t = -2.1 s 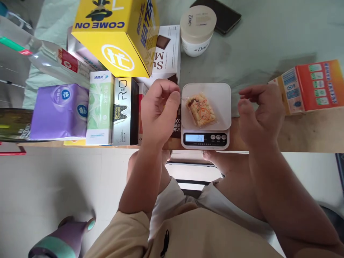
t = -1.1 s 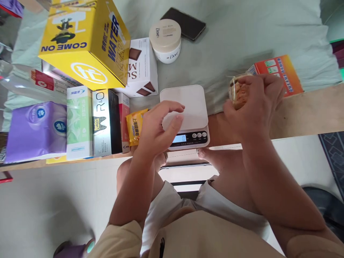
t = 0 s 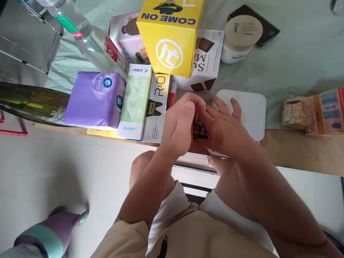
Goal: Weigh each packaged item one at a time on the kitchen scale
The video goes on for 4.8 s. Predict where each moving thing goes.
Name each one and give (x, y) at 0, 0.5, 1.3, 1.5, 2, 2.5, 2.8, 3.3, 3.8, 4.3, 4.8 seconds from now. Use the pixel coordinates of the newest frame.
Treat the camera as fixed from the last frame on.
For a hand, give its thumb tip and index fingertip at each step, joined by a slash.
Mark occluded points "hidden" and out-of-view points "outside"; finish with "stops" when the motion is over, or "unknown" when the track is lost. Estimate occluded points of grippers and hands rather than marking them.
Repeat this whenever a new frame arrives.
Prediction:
brown cocoa snack packet: (200, 128) (205, 129) (252, 116) (250, 116) (247, 114) (313, 106) (302, 105) stops
yellow soap packet: (192, 130) (192, 130) (192, 130) (192, 130) (192, 130) (192, 130) (192, 130) (201, 113) (215, 113) (260, 110) (257, 111)
left hand: (195, 96)/(206, 112) (179, 100)/(199, 120) (234, 108)/(243, 113) (224, 121)/(231, 129) (248, 116)/(240, 118) (279, 121)/(270, 116) (229, 112)/(232, 107) (193, 129)/(205, 112) (210, 120)/(218, 94) (244, 108)/(234, 90) (234, 99)/(226, 91)
right hand: (197, 136)/(190, 107) (192, 143)/(193, 107) (279, 113)/(279, 101) (272, 114)/(272, 103) (254, 119)/(255, 109) (296, 112)/(311, 98) (283, 122)/(289, 105) (242, 129)/(240, 119) (227, 137)/(231, 118) (255, 117)/(262, 107) (288, 108)/(281, 108)

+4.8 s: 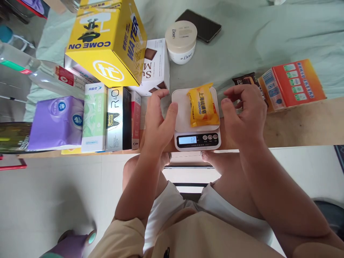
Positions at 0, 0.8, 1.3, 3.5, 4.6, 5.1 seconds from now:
yellow soap packet: (203, 105) (212, 97) (259, 127) stops
black and silver R&O toothpaste box: (118, 118) (118, 118) (118, 118) (118, 116) (200, 109) (200, 109)
left hand: (174, 101)/(170, 93) (209, 127)/(208, 107) (200, 127)/(208, 111) (104, 124)/(130, 119) (167, 111)/(177, 114) (169, 110)/(177, 116)
right hand: (223, 99)/(221, 98) (212, 109)/(213, 95) (260, 126)/(261, 110) (131, 146)/(131, 120) (223, 112)/(221, 103) (217, 116)/(214, 105)

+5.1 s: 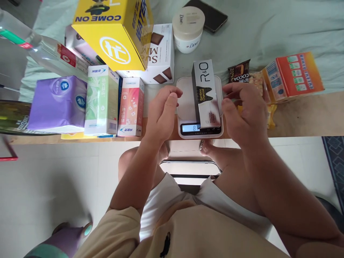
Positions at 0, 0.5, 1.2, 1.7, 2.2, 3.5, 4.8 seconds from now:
black and silver R&O toothpaste box: (206, 95) (206, 93) outside (306, 98) (313, 105) stops
pink toothpaste box: (131, 107) (131, 107) (131, 107) (131, 107) (131, 107) (180, 76) (205, 89)
left hand: (177, 90)/(183, 99) (187, 88)/(189, 98) (189, 87)/(191, 102) (190, 81)/(192, 98) (160, 87)/(160, 95) unknown
right hand: (222, 100)/(219, 91) (209, 119)/(207, 99) outside (295, 102)/(314, 96) (183, 129)/(178, 115) (166, 133)/(164, 94) (226, 94)/(225, 80)

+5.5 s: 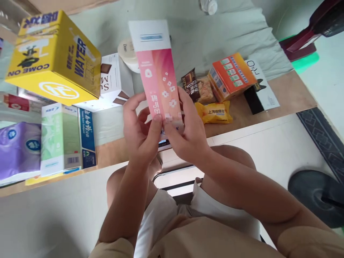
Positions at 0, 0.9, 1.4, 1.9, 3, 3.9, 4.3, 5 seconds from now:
pink toothpaste box: (157, 77) (269, 75) (261, 79) stops
light green toothpaste box: (59, 139) (59, 139) (59, 139) (59, 139) (51, 137) (145, 113) (149, 109) (149, 109)
left hand: (160, 115)/(152, 92) (240, 90)/(244, 64) (245, 60)/(242, 43) (121, 120)/(122, 123) (37, 158)/(42, 149) (109, 133)/(132, 126) (118, 121)/(140, 121) (112, 125)/(130, 118)
right hand: (164, 120)/(166, 85) (276, 81)/(273, 71) (297, 73)/(298, 57) (196, 123)/(190, 113) (34, 184)/(60, 146) (168, 135)/(159, 108) (169, 126)/(169, 114) (172, 121)/(170, 108)

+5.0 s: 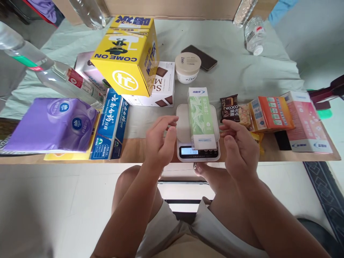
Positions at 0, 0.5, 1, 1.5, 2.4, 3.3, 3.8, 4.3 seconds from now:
light green toothpaste box: (202, 118) (202, 118) (208, 109) (316, 89) (326, 116) (323, 114) (322, 110) (319, 108)
left hand: (174, 125)/(180, 121) (185, 129)/(189, 127) (204, 141)/(205, 123) (235, 150)/(238, 128) (260, 150)/(263, 134) (255, 157)/(256, 137) (258, 155)/(256, 138) (258, 155)/(254, 137)
right hand: (225, 136)/(220, 123) (217, 134)/(215, 121) (210, 135)/(212, 114) (312, 128)/(335, 102) (312, 138)/(337, 118) (287, 147)/(322, 148) (283, 143)/(311, 140) (282, 141)/(304, 138)

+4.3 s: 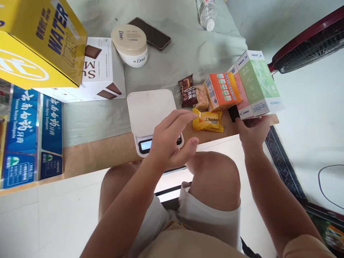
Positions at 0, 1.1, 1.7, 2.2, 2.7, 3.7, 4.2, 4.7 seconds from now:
light green toothpaste box: (258, 83) (251, 88) stops
blue toothpaste box: (32, 136) (32, 136) (19, 136) (30, 131) (25, 135) (140, 164) (145, 109) (139, 109)
left hand: (200, 139)/(201, 121) (82, 136)/(104, 129) (19, 129)/(29, 119) (3, 147)/outside (32, 141)/(27, 130) (77, 148)/(96, 157) (140, 136)/(153, 116) (116, 126)/(135, 117)
right hand: (236, 118)/(251, 113) (152, 161)/(150, 146) (58, 184)/(52, 173) (64, 179)/(56, 171) (76, 192)/(50, 184) (137, 213)/(140, 202) (145, 144)/(150, 130) (180, 94)/(171, 90)

